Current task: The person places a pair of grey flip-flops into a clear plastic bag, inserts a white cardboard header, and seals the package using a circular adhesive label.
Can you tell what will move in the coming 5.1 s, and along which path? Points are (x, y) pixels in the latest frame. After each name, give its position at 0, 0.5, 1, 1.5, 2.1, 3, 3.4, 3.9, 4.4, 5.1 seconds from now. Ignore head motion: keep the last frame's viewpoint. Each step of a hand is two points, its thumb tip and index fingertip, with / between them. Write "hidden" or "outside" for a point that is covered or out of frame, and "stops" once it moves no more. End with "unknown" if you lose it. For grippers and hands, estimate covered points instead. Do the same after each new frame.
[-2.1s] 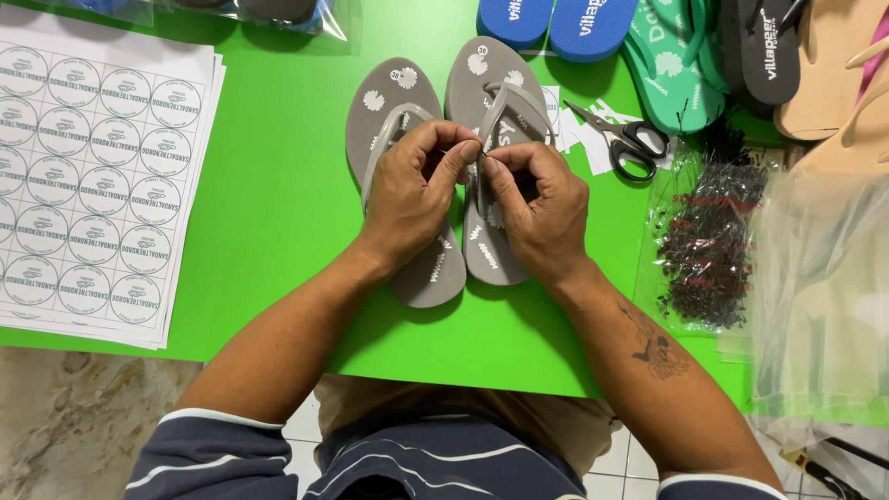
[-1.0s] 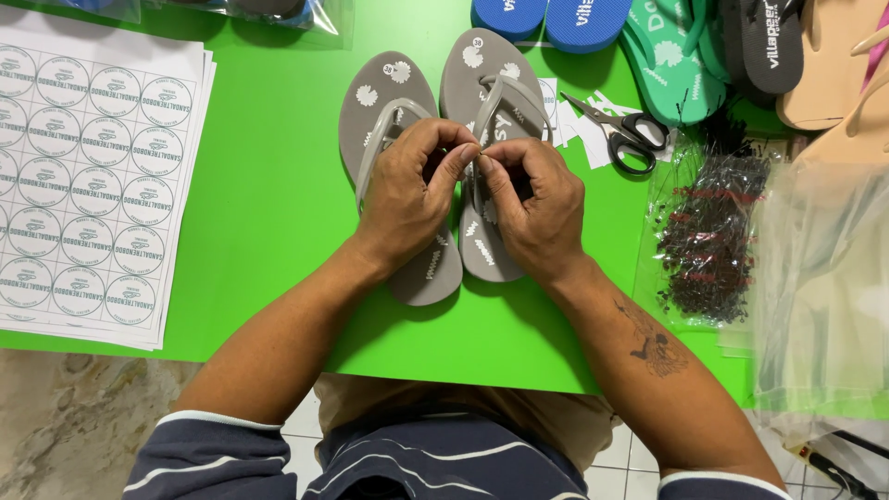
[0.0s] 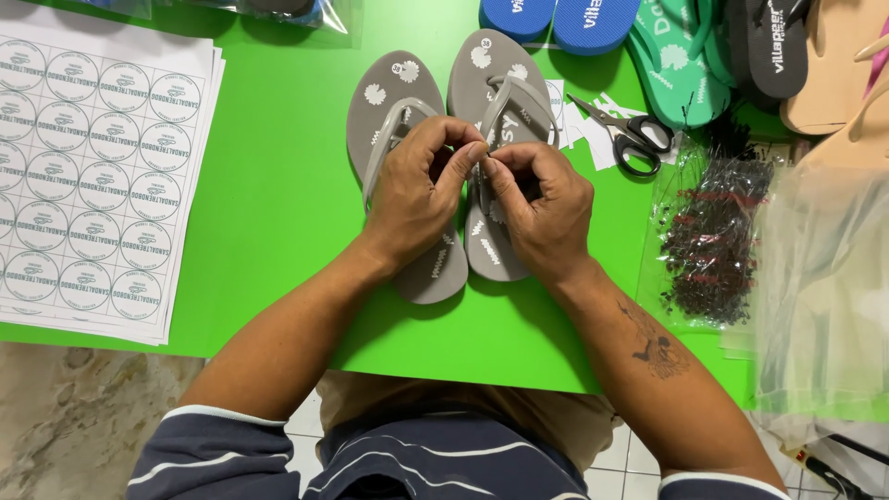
grey Daisy flip-flop (left foot): (406, 175) (406, 175) (406, 175) (406, 175) (406, 175) (406, 175) (406, 175) (406, 175) (404, 177) (384, 157)
grey Daisy flip-flop (right foot): (501, 154) (501, 154) (501, 154) (501, 154) (501, 154) (501, 154) (501, 154) (501, 154) (501, 156) (485, 143)
left hand: (479, 141)/(479, 148) (482, 146)/(480, 153) (479, 140)/(480, 143) (483, 145)/(482, 147) (483, 148)/(479, 151) (480, 147)/(479, 149) (477, 149)/(477, 155) (482, 142)/(478, 128) (493, 172)/(429, 172) (438, 139)/(417, 152)
right hand: (490, 157)/(494, 158) (490, 158)/(488, 164) (493, 155)/(493, 154) (492, 154)/(492, 153) (487, 159)/(490, 157) (488, 157)/(489, 158) (490, 157)/(489, 158) (496, 154)/(499, 147) (542, 140)/(548, 118) (523, 151)/(540, 118)

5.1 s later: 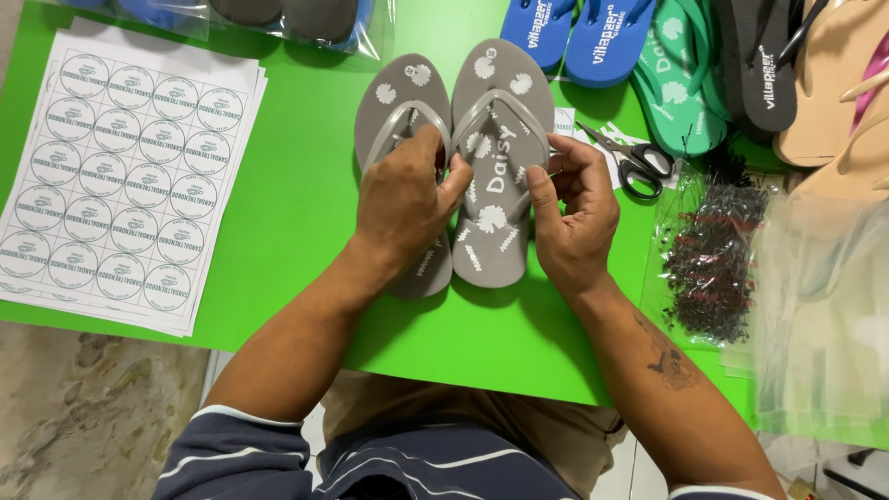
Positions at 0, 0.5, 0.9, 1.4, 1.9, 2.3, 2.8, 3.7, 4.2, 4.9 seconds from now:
grey Daisy flip-flop (left foot): (406, 172) (409, 141) (473, 61) (510, 50) (503, 66) stops
grey Daisy flip-flop (right foot): (500, 162) (507, 137) (577, 77) (599, 69) (594, 77) stops
clear plastic bag with white header: (829, 306) (829, 306) (829, 306) (829, 306) (829, 306) (829, 306) (853, 313) (859, 323) (865, 315) (560, 314)
left hand: (458, 156)/(439, 167) (467, 134)/(445, 146) (548, 54)/(522, 66) (571, 71)/(560, 42) (562, 220)/(568, 210) (571, 221)/(577, 215) (623, 247)/(631, 238) (839, 236)/(801, 232) (823, 264)/(778, 275) (527, 224)/(531, 221)
right hand: (536, 168)/(553, 140) (512, 234)/(511, 214) (530, 233)/(526, 223) (531, 230)/(527, 220) (534, 260)/(518, 255) (743, 269)/(739, 267) (796, 308)/(829, 297) (795, 309)/(821, 297) outside (720, 244)/(744, 203)

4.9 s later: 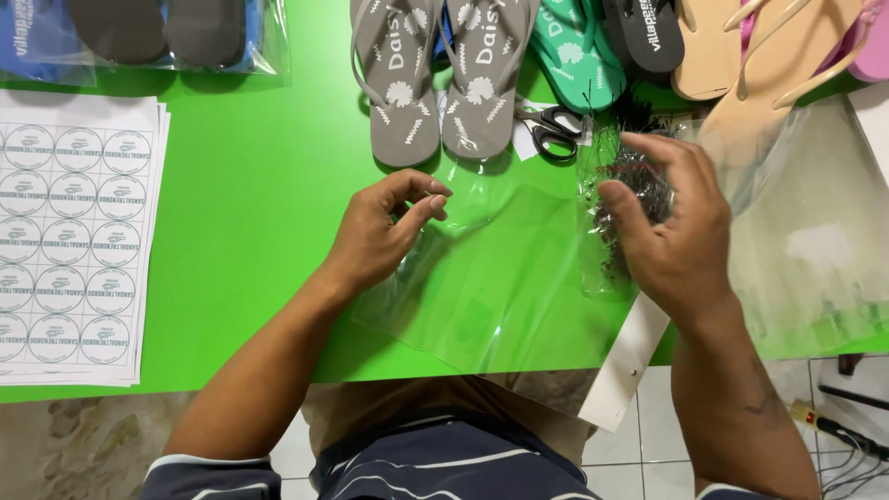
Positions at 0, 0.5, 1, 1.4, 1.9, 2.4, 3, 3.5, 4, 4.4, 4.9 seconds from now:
clear plastic bag with white header: (507, 285) (511, 290) (454, 272) (356, 244) (336, 257) stops
left hand: (441, 201)/(446, 197) (438, 202)/(442, 201) (347, 155)/(358, 153) (183, 157)/(192, 165) (310, 213)/(269, 170) (383, 107)/(336, 96) (407, 119)/(359, 105) (412, 117)/(358, 111) (410, 118)/(369, 114) (435, 131)/(369, 106) (439, 132)/(369, 104)
right hand: (608, 182)/(628, 139) (465, 134)/(461, 142) (479, 205)/(483, 199) (496, 194)/(501, 167) (468, 181)/(480, 154) (502, 159)/(516, 153) (497, 149)/(527, 132) (495, 145)/(525, 121) (493, 144)/(514, 115) (479, 150)/(505, 115) (464, 132)/(474, 123)

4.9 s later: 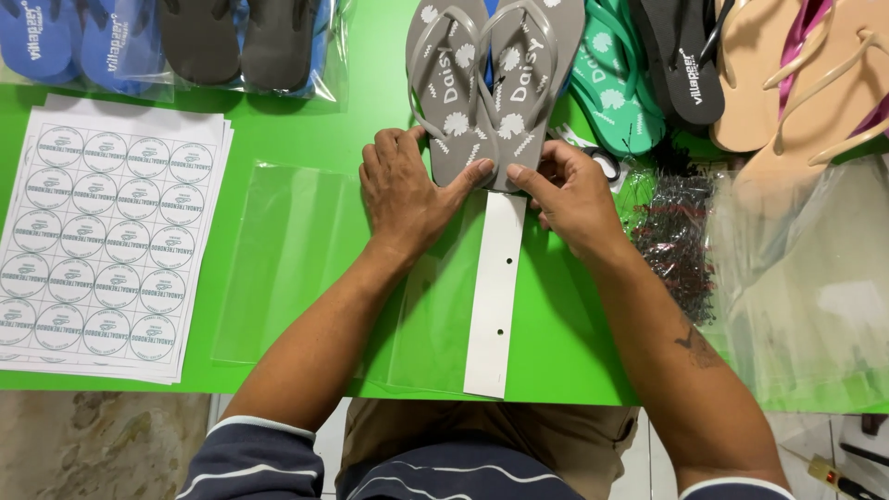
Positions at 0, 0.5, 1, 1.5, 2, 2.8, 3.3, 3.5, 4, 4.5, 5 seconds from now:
grey Daisy flip-flop (left foot): (450, 83) (462, 53) (426, 64) (425, 59) (436, 65) (433, 64) (434, 58) (481, 66) (547, 92) (566, 115) (592, 147)
grey Daisy flip-flop (right foot): (526, 82) (579, 63) (565, 69) (544, 68) (557, 67) (551, 67) (555, 66) (594, 103) (639, 167) (641, 192) (631, 246)
left hand: (488, 167)/(422, 136) (482, 156)/(410, 79) (504, 172)/(468, 143) (488, 165)/(462, 144) (494, 174)/(463, 168) (491, 172)/(461, 166) (491, 169)/(465, 159) (506, 196)/(483, 169) (512, 237)/(504, 209) (512, 253)/(502, 226) (502, 272)/(502, 243)
right hand: (511, 168)/(519, 160) (519, 168)/(528, 157) (511, 175)/(520, 167) (541, 156)/(532, 162) (546, 156)/(538, 160) (541, 156)/(534, 163) (542, 154)/(537, 157) (660, 133)/(608, 120) (715, 78)/(724, 58) (694, 105)/(701, 110) (688, 129)/(668, 127)

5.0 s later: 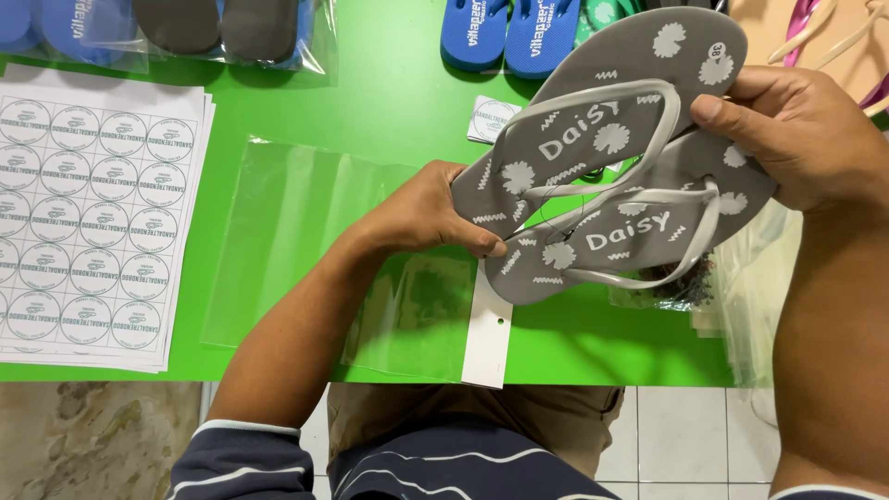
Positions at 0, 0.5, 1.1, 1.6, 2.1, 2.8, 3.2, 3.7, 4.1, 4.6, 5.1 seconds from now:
grey Daisy flip-flop (left foot): (594, 122) (668, 139) (761, 187) (718, 194) (719, 192) (724, 195) (703, 196) (666, 200) (654, 197) (650, 200) (606, 187)
grey Daisy flip-flop (right foot): (632, 226) (684, 255) (748, 302) (709, 304) (707, 302) (710, 303) (695, 305) (677, 308) (673, 302) (680, 306) (628, 296)
clear plastic bag with white header: (361, 258) (361, 258) (368, 263) (366, 263) (364, 263) (372, 266) (371, 267) (379, 279) (366, 294) (401, 314) (417, 296)
left hand: (502, 253)/(501, 223) (512, 174)/(507, 168) (549, 371)/(532, 324) (541, 359)/(525, 322) (496, 295)/(519, 267) (472, 200)/(528, 199) (480, 211)/(507, 207) (515, 216)/(486, 213) (538, 218)/(495, 223) (549, 216)/(499, 234) (565, 177)/(533, 187)
right hand: (696, 102)/(674, 100) (776, 149)/(761, 146) (837, 222)/(823, 216) (816, 229)/(799, 220) (816, 226)/(801, 223) (818, 230)/(801, 224) (801, 229)/(787, 225) (764, 220)/(748, 215) (751, 211)/(737, 206) (750, 204)/(734, 203) (703, 199)/(684, 194)

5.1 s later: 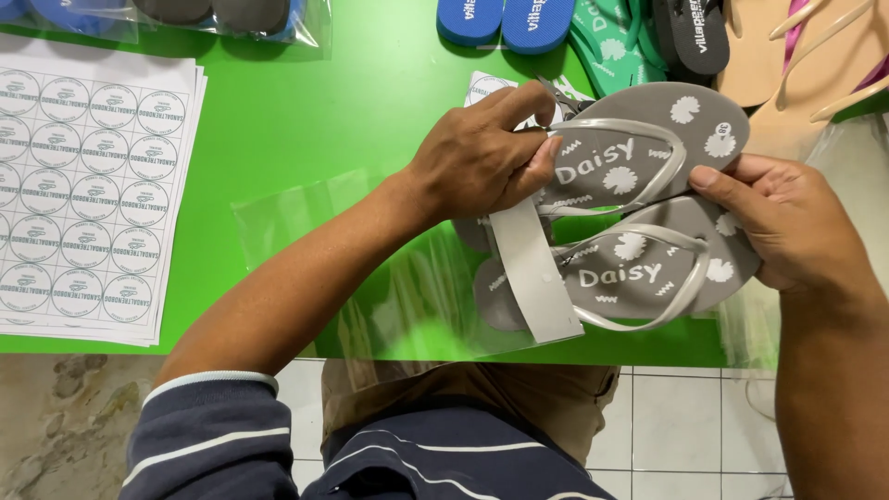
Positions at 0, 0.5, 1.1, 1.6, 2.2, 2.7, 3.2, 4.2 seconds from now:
grey Daisy flip-flop (left foot): (600, 162) (555, 170) (523, 180) (521, 181) (484, 185) (482, 177) (472, 174) (451, 168)
grey Daisy flip-flop (right foot): (620, 272) (559, 285) (506, 291) (500, 283) (471, 283) (474, 280) (463, 259) (433, 250)
clear plastic bag with white header: (406, 267) (386, 247) (353, 209) (347, 193) (361, 187) (370, 177) (369, 163) (351, 167)
left hand: (555, 143)/(524, 157) (556, 133)/(520, 155) (541, 160)/(524, 110) (472, 160)/(490, 116) (497, 171)/(523, 134) (511, 192)/(526, 149) (435, 312)/(423, 242) (488, 222)/(461, 153)
right hand: (697, 173)/(678, 169) (649, 195)/(634, 197) (593, 230)/(588, 213) (602, 209)/(591, 208) (556, 220)/(546, 242) (562, 213)/(539, 218) (558, 280)/(572, 222) (517, 278)/(533, 220)

